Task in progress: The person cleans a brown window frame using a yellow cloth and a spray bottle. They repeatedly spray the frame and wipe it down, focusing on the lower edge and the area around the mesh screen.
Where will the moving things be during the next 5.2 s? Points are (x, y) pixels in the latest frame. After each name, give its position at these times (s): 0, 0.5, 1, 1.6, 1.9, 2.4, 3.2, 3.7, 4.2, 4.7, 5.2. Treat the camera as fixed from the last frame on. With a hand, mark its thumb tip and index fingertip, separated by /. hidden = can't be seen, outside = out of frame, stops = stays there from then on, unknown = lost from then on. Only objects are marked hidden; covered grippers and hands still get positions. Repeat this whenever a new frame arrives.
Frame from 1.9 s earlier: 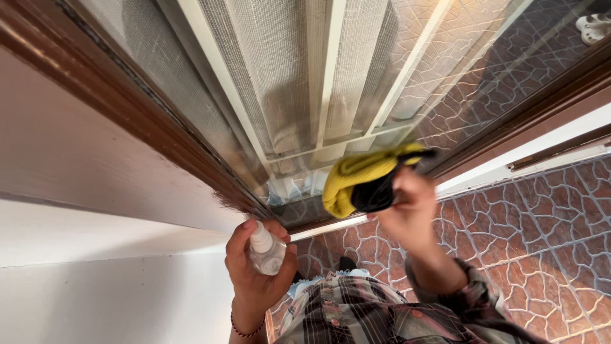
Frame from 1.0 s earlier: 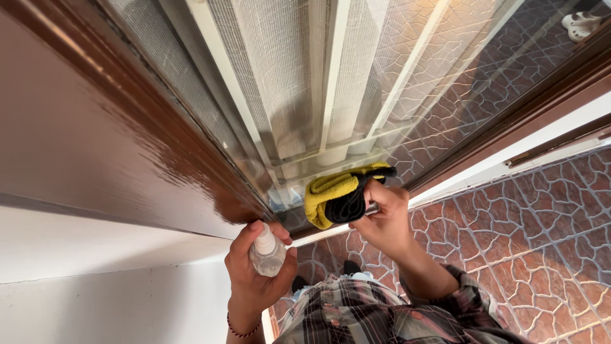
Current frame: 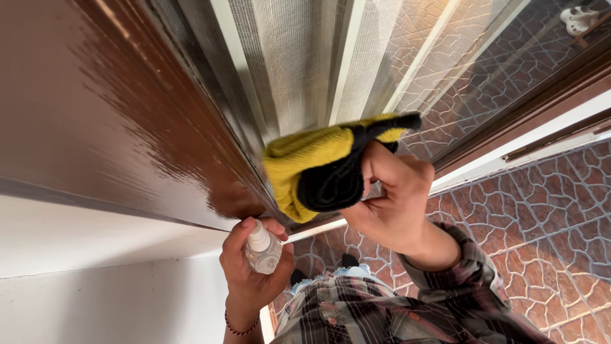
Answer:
yellow and black cloth: (323, 170) (309, 198) (307, 185) (303, 209) (308, 210) (323, 162) (310, 185) (306, 175) (319, 196) (327, 199) (342, 180)
small clear spray bottle: (263, 248) (259, 250) (257, 253) (257, 252) (263, 253) (273, 252) (251, 256) (251, 255) (247, 255) (247, 256) (263, 256)
left hand: (289, 246)/(252, 217) (288, 249)/(246, 222) (286, 252)/(241, 226) (285, 251)/(241, 225) (290, 252)/(249, 225) (300, 249)/(266, 225) (282, 252)/(232, 234) (279, 251)/(234, 231) (274, 248)/(227, 229) (275, 248)/(229, 229) (290, 250)/(250, 226)
right hand: (339, 177)/(368, 191) (316, 203)/(338, 210) (313, 195)/(345, 202) (302, 221)/(330, 221) (312, 216)/(336, 222) (333, 173)/(371, 188) (321, 200)/(351, 212) (327, 186)/(358, 198) (332, 199)/(352, 210) (332, 201)/(352, 209) (347, 187)/(367, 199)

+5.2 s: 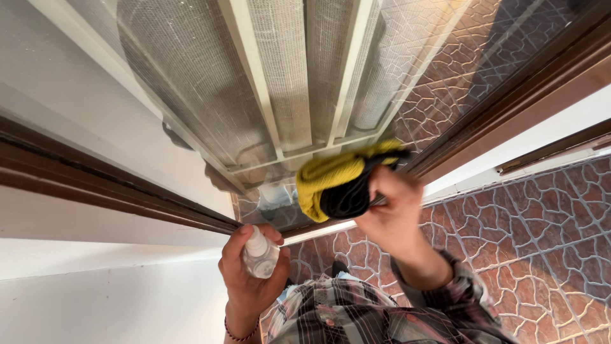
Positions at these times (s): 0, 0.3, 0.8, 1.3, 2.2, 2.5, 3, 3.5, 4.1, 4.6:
yellow and black cloth: (341, 183) (336, 192) (346, 189) (383, 151) (341, 193) (355, 159) (345, 186) (343, 200) (337, 200) (355, 168)
small clear spray bottle: (260, 253) (265, 255) (270, 254) (271, 255) (279, 252) (275, 254) (272, 253) (279, 251) (283, 255) (287, 257)
left hand: (286, 249)/(248, 222) (290, 249)/(256, 224) (295, 250)/(262, 224) (294, 249)/(260, 223) (302, 250)/(274, 221) (297, 252)/(269, 223) (294, 251)/(268, 222) (301, 250)/(278, 218) (303, 257)/(285, 222) (306, 257)/(290, 225)
right hand: (346, 189)/(365, 202) (345, 194)/(366, 208) (348, 190)/(365, 198) (382, 162)/(388, 157) (340, 198)/(353, 200) (360, 174)/(376, 182) (343, 190)/(353, 197) (346, 202)/(355, 210) (337, 206)/(348, 208) (355, 181)/(373, 190)

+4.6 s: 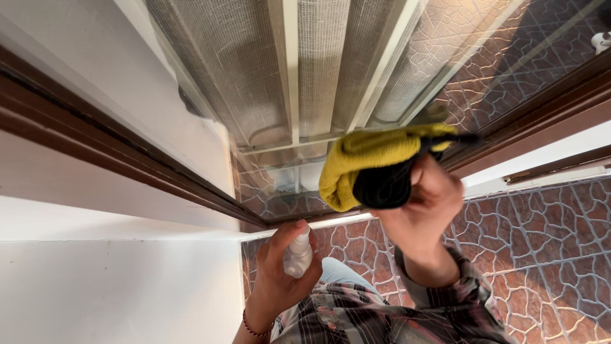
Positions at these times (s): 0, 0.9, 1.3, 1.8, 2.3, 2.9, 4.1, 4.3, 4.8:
yellow and black cloth: (377, 168) (337, 201) (342, 185) (326, 205) (333, 201) (347, 191) (344, 188) (326, 207) (331, 199)
small clear spray bottle: (298, 252) (288, 251) (295, 252) (296, 251) (285, 243) (288, 241) (280, 251) (276, 250) (288, 249)
left hand: (316, 254)/(304, 221) (310, 250)/(289, 219) (318, 254)/(298, 221) (315, 252)/(296, 219) (307, 244)/(282, 208) (309, 244)/(290, 208) (302, 252)/(282, 218) (299, 250)/(278, 217) (311, 252)/(293, 217)
right hand: (376, 181)/(394, 192) (339, 205)/(350, 212) (352, 192)/(375, 208) (332, 209)/(349, 216) (340, 210)/(356, 212) (349, 197)/(364, 209) (350, 196)/(370, 208) (317, 215)/(332, 218) (333, 207)/(349, 215)

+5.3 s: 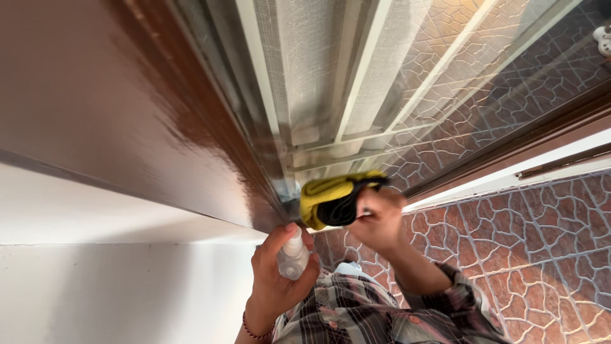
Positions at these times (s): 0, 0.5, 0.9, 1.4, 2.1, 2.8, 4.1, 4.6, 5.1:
yellow and black cloth: (334, 200) (327, 207) (338, 202) (362, 193) (377, 185) (381, 178) (370, 191) stops
small clear spray bottle: (293, 254) (300, 254) (303, 254) (308, 254) (308, 255) (316, 254) (316, 236) (323, 220) (320, 224)
left hand: (315, 256)/(296, 223) (321, 256)/(306, 223) (323, 257)/(308, 223) (328, 256)/(315, 223) (329, 257)/(313, 224) (336, 257)/(321, 222) (332, 240)/(320, 205) (335, 221)/(324, 196) (334, 223)/(316, 199)
right hand: (339, 209)/(358, 218) (333, 211)/(349, 217) (341, 206)/(357, 216) (367, 196)/(385, 210) (379, 192)/(396, 207) (381, 186)/(396, 200) (373, 195)/(382, 206) stops

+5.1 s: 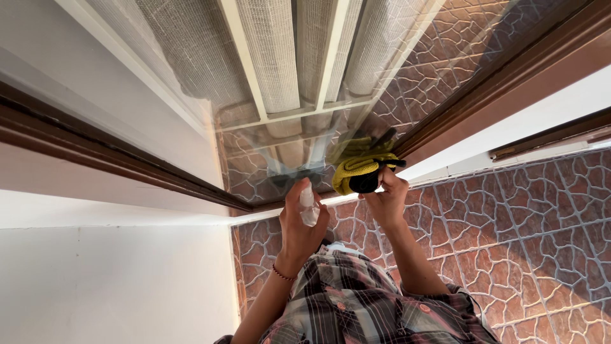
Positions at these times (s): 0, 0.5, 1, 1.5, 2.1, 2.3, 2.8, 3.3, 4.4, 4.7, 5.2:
yellow and black cloth: (361, 175) (322, 187) (315, 194) (350, 168) (346, 178) (343, 177) (346, 171) (311, 187) (303, 184) (296, 193) (301, 190)
small clear spray bottle: (308, 205) (295, 216) (287, 214) (285, 212) (284, 215) (284, 217) (282, 217) (267, 218) (268, 224) stops
left hand: (323, 205)/(305, 180) (309, 214)/(290, 191) (302, 212)/(281, 188) (301, 209)/(279, 186) (300, 214)/(283, 189) (301, 216)/(282, 190) (300, 216)/(281, 191) (284, 215)/(261, 191) (289, 219)/(260, 198) (289, 220)/(264, 198) (286, 219)/(258, 198)
right hand: (362, 179)/(370, 188) (327, 189)/(337, 195) (321, 197)/(328, 199) (349, 175)/(363, 186) (348, 177)/(360, 190) (344, 182)/(358, 194) (345, 175)/(359, 186) (317, 193)/(326, 195) (304, 190)/(321, 198) (300, 198)/(312, 202) (305, 200)/(316, 203)

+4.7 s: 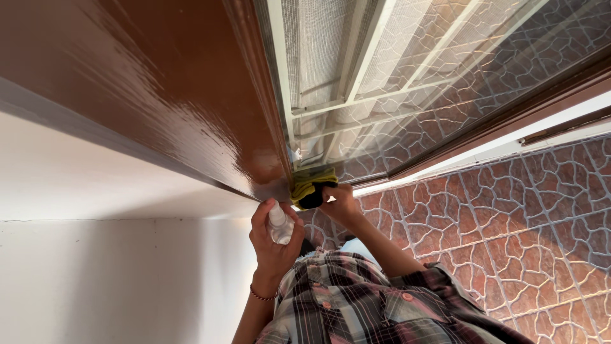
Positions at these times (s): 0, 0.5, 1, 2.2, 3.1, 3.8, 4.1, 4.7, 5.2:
yellow and black cloth: (308, 192) (312, 189) (368, 165) (325, 186) (361, 157) (396, 150) (360, 180) (359, 172) (348, 175)
small clear spray bottle: (280, 224) (277, 224) (287, 223) (286, 225) (287, 221) (294, 216) (297, 214) (304, 206) (307, 198)
left hand: (300, 219)/(273, 199) (297, 219)/(267, 199) (306, 219)/(281, 198) (306, 221)/(280, 200) (306, 216)/(279, 195) (313, 214)/(290, 190) (315, 211)/(293, 188) (319, 204)/(300, 180) (319, 198)/(305, 178)
right hand: (312, 196)/(325, 200) (316, 198)/(328, 201) (364, 173)/(373, 182) (331, 192)/(342, 194) (361, 165)/(374, 174) (395, 155)/(401, 162) (363, 182)/(370, 182) (361, 173)/(370, 176) (350, 177)/(363, 183)

